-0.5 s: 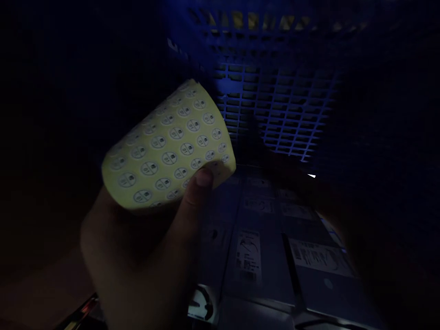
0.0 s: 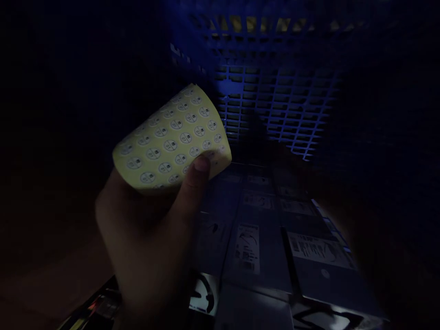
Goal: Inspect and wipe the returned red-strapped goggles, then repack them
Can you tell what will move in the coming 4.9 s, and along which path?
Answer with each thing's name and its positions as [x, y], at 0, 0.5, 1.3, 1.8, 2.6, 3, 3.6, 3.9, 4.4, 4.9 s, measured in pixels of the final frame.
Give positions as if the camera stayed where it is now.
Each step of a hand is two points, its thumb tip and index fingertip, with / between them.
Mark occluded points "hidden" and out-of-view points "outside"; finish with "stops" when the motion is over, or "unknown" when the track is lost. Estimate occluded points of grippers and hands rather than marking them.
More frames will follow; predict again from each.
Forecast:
yellow sticker sheet: [173, 140] [151, 147] outside outside hidden hidden outside outside outside outside
left hand: [209, 155]/[195, 142] [205, 183]/[168, 139] outside unknown

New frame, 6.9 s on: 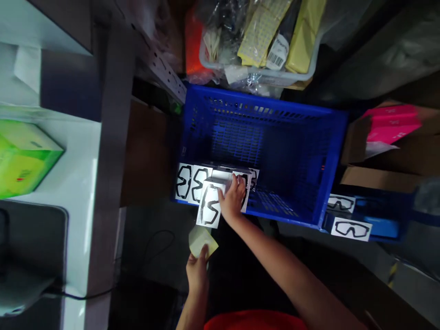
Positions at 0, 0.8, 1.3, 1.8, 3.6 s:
yellow sticker sheet: [202, 242] [185, 248] [146, 272] [167, 284] [20, 206]
left hand: [206, 244]/[202, 242] [177, 254]/[176, 252] [107, 325]/[115, 316] outside/[132, 326] outside
right hand: [219, 189]/[232, 174] [204, 205]/[208, 183] unknown

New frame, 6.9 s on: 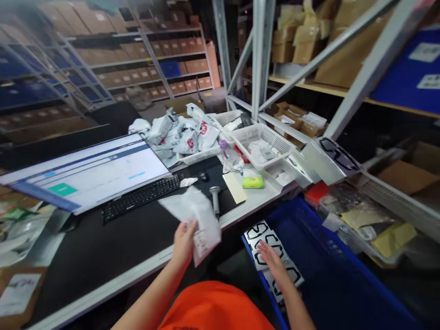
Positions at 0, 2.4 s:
translucent plastic bag with label: [195, 218] [232, 191]
left hand: [199, 220]/[197, 218] outside
right hand: [259, 242]/[255, 236] [186, 238]/[212, 225]

